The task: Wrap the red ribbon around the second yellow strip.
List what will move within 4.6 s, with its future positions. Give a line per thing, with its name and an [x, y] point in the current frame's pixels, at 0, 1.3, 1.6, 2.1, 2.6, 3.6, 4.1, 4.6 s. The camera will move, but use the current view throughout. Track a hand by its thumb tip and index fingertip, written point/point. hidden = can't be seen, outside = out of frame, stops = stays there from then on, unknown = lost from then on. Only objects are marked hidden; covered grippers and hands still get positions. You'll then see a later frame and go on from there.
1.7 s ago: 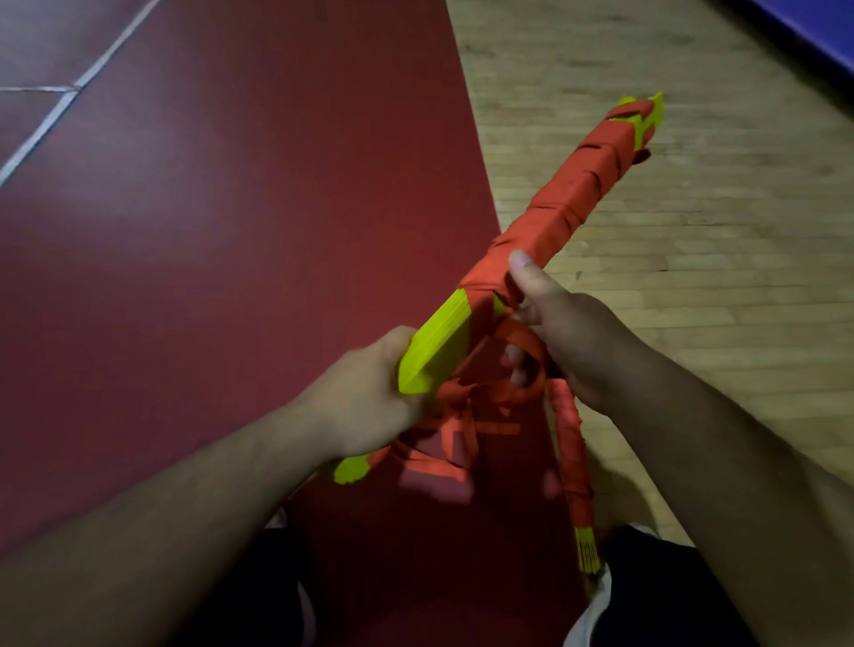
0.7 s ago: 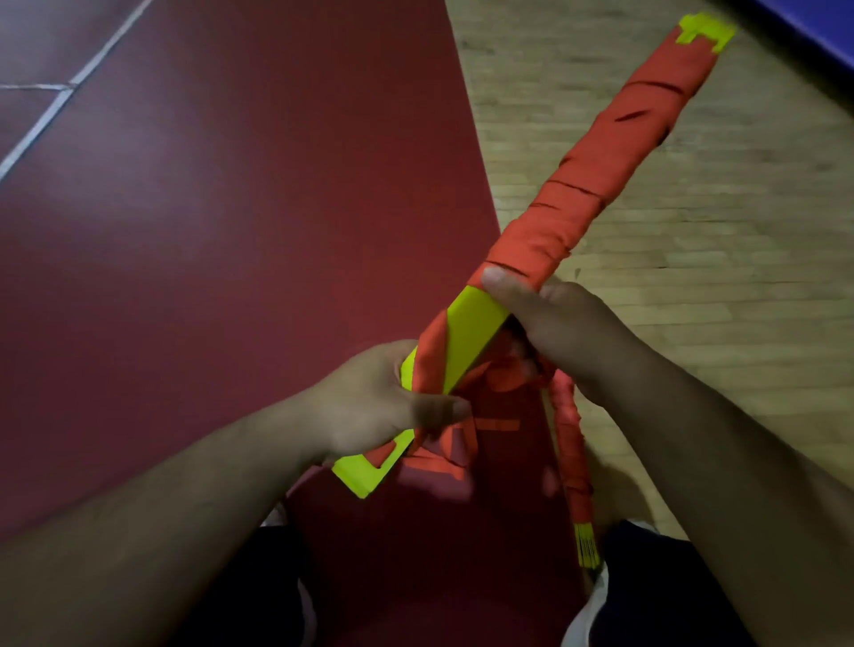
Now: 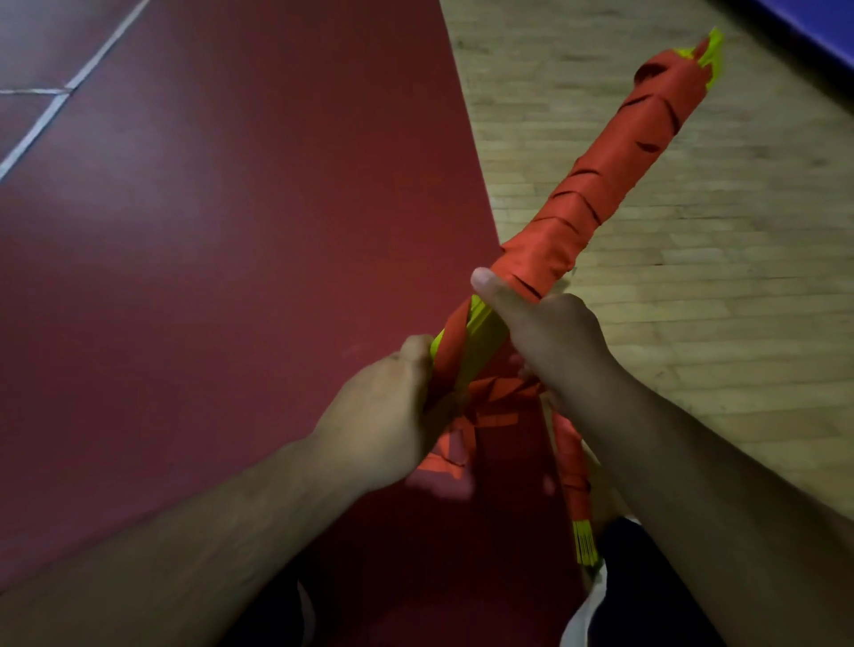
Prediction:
bundle of yellow strips wrapped in red ribbon: [544, 253] [515, 238] [497, 236] [519, 270] [517, 250] [529, 228] [536, 231] [521, 221]
left hand: [466, 388]/[442, 359] [473, 391]/[463, 373] [463, 387]/[472, 374] [475, 430]/[455, 398] [468, 387]/[478, 394] [460, 393]/[430, 347] [466, 395]/[479, 407] [461, 381]/[435, 371]
right hand: [477, 270]/[499, 319] [480, 274]/[497, 313] [476, 264]/[493, 316] [460, 296]/[494, 350] [476, 275]/[486, 320] [469, 275]/[493, 324] [483, 272]/[488, 318] [479, 280]/[502, 323]

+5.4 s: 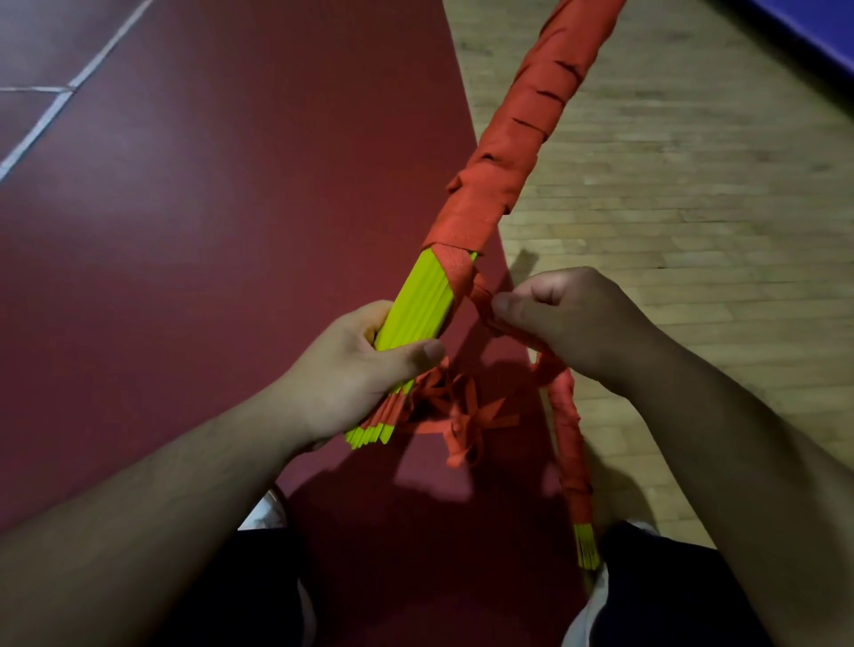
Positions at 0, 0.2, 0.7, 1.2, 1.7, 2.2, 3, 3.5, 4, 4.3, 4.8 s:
bundle of yellow strips wrapped in red ribbon: [487, 193] [484, 189] [509, 206] [556, 234] [510, 248] [479, 256] [543, 228] [415, 338] [344, 309] [357, 308] [361, 332]
red ribbon: [527, 360] [528, 363] [480, 400] [494, 409] [504, 377] [513, 421] [526, 408] [380, 408] [435, 409] [396, 418] [431, 426]
left hand: [446, 345]/[424, 344] [443, 345]/[425, 346] [449, 365]/[405, 355] [468, 391]/[458, 335] [450, 341]/[509, 391] [474, 390]/[463, 384] [475, 362]/[459, 380] [303, 224]/[390, 282] [337, 242]/[359, 265] [354, 243]/[355, 269] [334, 243]/[388, 245]
right hand: [487, 302]/[496, 320] [487, 333]/[475, 300] [454, 291]/[492, 339] [477, 276]/[489, 325] [494, 263]/[480, 313] [457, 333]/[491, 326] [493, 277]/[521, 314] [418, 407]/[416, 412] [412, 467]/[421, 440] [403, 481]/[445, 424] [401, 473]/[406, 459]

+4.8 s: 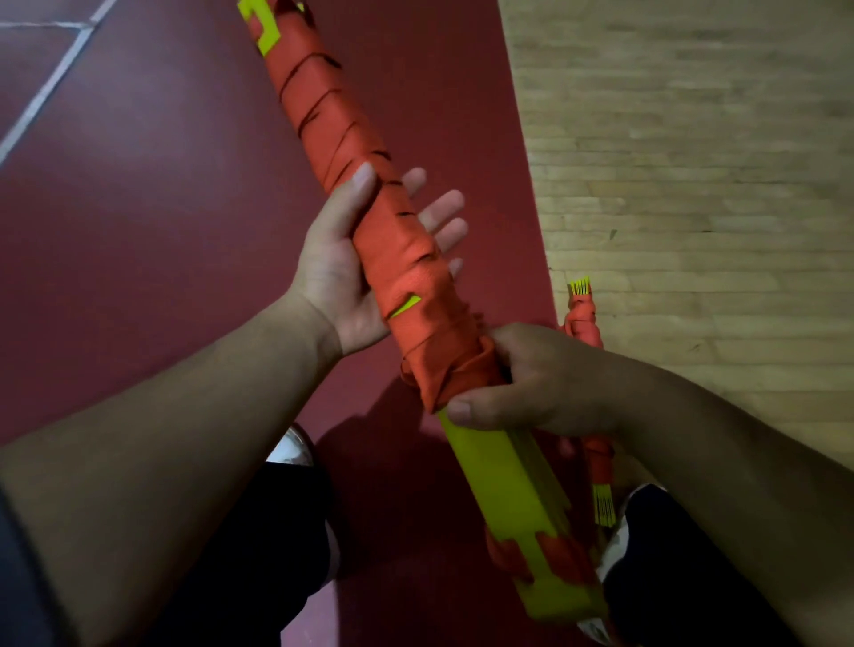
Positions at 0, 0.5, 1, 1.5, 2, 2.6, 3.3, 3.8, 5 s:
bundle of yellow strips wrapped in red ribbon: [403, 267] [408, 243] [434, 235] [413, 235] [424, 258] [428, 264] [447, 255] [412, 251] [427, 243]
red ribbon: [474, 367] [462, 346] [484, 429] [504, 370] [499, 373] [492, 365] [508, 386] [495, 371] [433, 371]
left hand: [377, 170]/[431, 178] [406, 155]/[432, 182] [410, 157]/[454, 171] [454, 210]/[438, 225] [433, 204]/[447, 223] [453, 199]/[414, 234] [470, 201]/[473, 232] [420, 181]/[413, 211] [446, 178]/[436, 203]
right hand: [442, 410]/[446, 399] [440, 387]/[449, 377] [466, 392]/[454, 391] [460, 419]/[477, 381] [444, 416]/[450, 386] [441, 421]/[480, 382] [463, 438]/[472, 414] [446, 422]/[490, 377] [473, 412]/[451, 370]

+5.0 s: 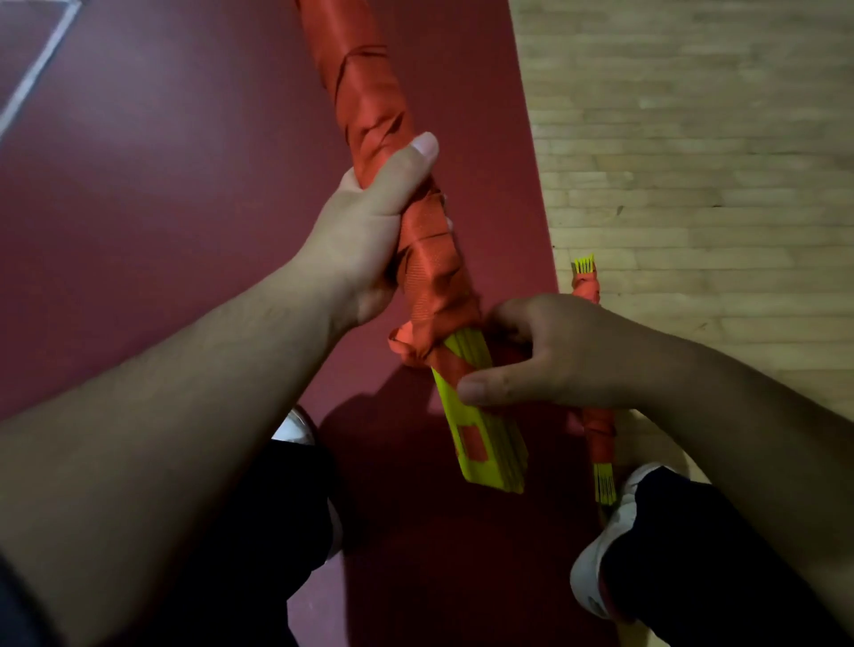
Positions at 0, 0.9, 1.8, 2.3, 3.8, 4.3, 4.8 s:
bundle of yellow strips wrapped in red ribbon: [414, 213] [432, 225] [405, 219] [413, 221] [399, 198] [391, 207] [410, 216]
red ribbon: [420, 347] [473, 376] [482, 354] [475, 360] [473, 346] [470, 344] [474, 360]
left hand: [434, 143]/[426, 172] [425, 144]/[478, 154] [443, 182]/[428, 199] [452, 181]/[440, 193] [407, 128]/[366, 137] [376, 120]/[419, 149] [444, 154]/[433, 176]
right hand: [460, 388]/[441, 347] [444, 424]/[425, 383] [465, 367]/[467, 346] [484, 423]/[493, 400] [414, 388]/[466, 359] [426, 376]/[426, 377] [429, 416]/[443, 360]

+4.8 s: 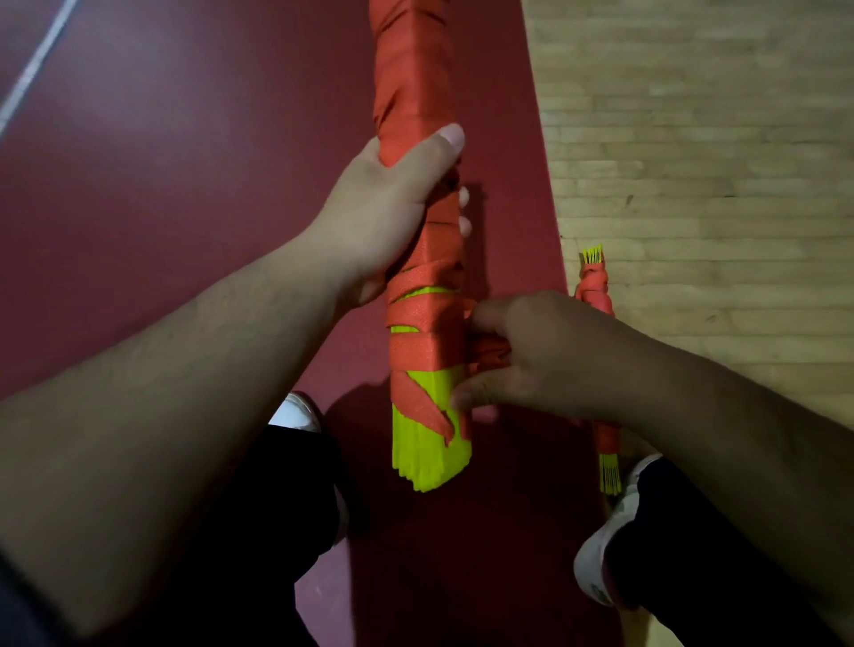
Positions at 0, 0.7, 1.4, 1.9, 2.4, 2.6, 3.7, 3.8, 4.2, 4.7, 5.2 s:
bundle of yellow strips wrapped in red ribbon: [423, 200] [418, 183] [408, 208] [419, 197] [414, 200] [409, 201] [423, 198] [434, 196] [429, 204] [424, 198] [421, 218]
red ribbon: [486, 347] [476, 320] [480, 350] [477, 323] [486, 340] [480, 344] [474, 346] [478, 347] [476, 345] [424, 339] [476, 349]
left hand: [458, 136]/[446, 159] [395, 119]/[428, 146] [432, 152]/[417, 167] [412, 138]/[467, 161] [449, 170]/[433, 187] [440, 174]/[426, 191] [464, 148]/[439, 174] [444, 125]/[450, 160] [435, 142]/[481, 177] [414, 132]/[447, 166] [432, 145]/[451, 186]
right hand: [440, 401]/[454, 347] [445, 349]/[466, 341] [426, 405]/[471, 367] [428, 388]/[423, 384] [441, 382]/[490, 362] [421, 403]/[464, 364] [420, 413]/[466, 364] [427, 408]/[463, 365] [437, 383]/[423, 369] [444, 365]/[459, 368] [433, 415]/[430, 394]

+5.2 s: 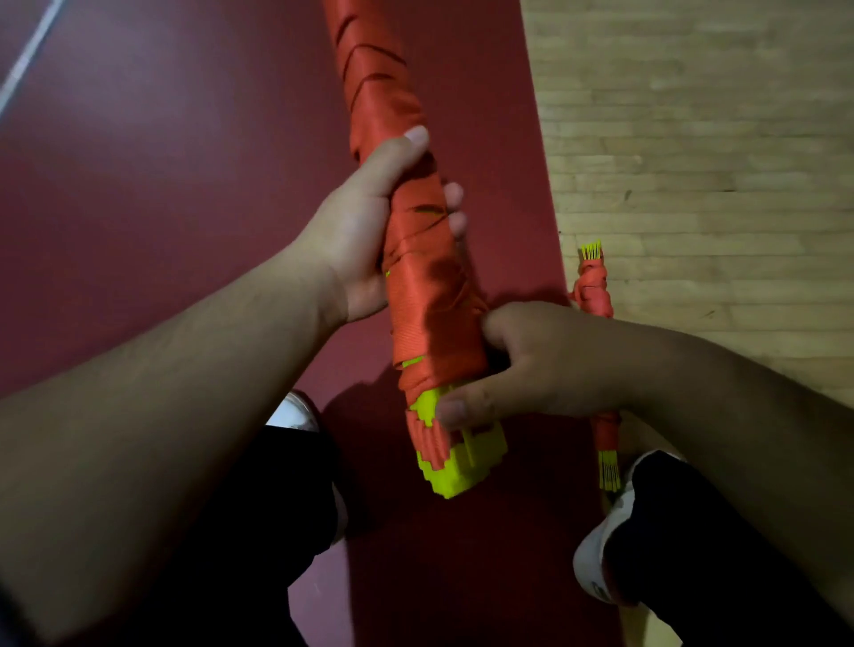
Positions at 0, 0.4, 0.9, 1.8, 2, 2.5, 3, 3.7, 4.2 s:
bundle of yellow strips wrapped in red ribbon: [416, 213] [406, 206] [428, 193] [428, 239] [426, 252] [456, 253] [476, 281] [491, 271] [485, 255]
red ribbon: [474, 347] [424, 340] [415, 339] [483, 368] [497, 377] [573, 333] [584, 342] [582, 330] [589, 330]
left hand: [428, 138]/[448, 180] [413, 119]/[407, 172] [443, 154]/[492, 181] [441, 314]/[433, 186] [444, 295]/[446, 214] [474, 263]/[476, 242] [473, 231]/[510, 284] [513, 329]/[491, 244] [487, 258]/[516, 252]
right hand: [430, 415]/[427, 394] [415, 411]/[475, 360] [451, 356]/[465, 360] [514, 264]/[489, 318] [565, 215]/[512, 322] [596, 168]/[576, 190] [593, 181]/[580, 180] [563, 167]/[588, 200] [600, 146]/[575, 159]

